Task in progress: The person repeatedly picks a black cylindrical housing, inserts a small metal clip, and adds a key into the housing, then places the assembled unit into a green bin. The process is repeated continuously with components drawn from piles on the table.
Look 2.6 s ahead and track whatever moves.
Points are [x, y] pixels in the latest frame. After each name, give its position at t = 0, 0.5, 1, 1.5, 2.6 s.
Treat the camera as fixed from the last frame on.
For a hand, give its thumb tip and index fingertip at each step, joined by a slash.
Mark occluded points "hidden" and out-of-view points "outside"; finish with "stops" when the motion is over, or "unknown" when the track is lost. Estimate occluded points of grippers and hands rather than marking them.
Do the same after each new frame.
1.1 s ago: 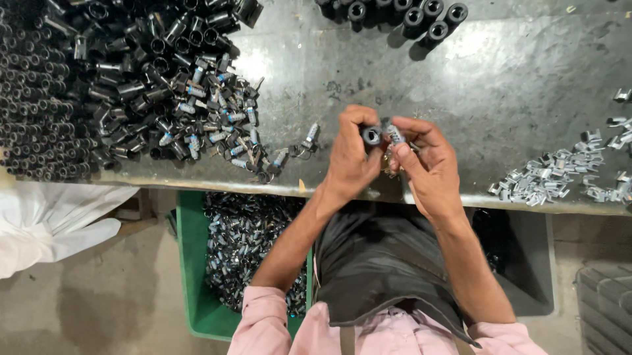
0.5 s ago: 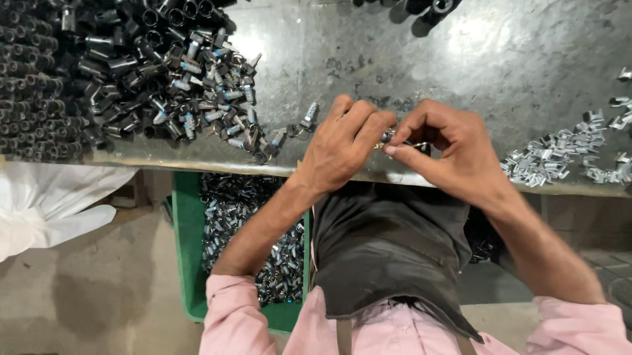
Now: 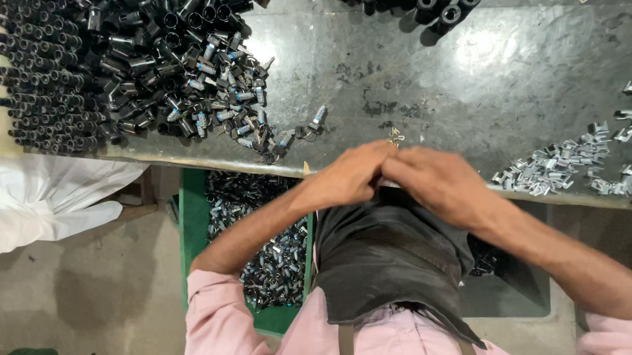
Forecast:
silver lock cylinder with key: [317, 119] [318, 139] [320, 158] [344, 159] [438, 130]
black cylindrical housing: [369, 6] [369, 6] [369, 6] [369, 6] [376, 35]
small metal clip: hidden [373, 155] [373, 155] [360, 180] hidden
left hand: [380, 186]/[396, 163] [325, 120]/[312, 110] [320, 154]/[323, 145] [338, 158]/[347, 150] [383, 46]/[374, 19]
right hand: [398, 183]/[396, 172] [433, 206]/[430, 184] [354, 187]/[375, 141] [372, 186]/[371, 177] [431, 128]/[419, 119]

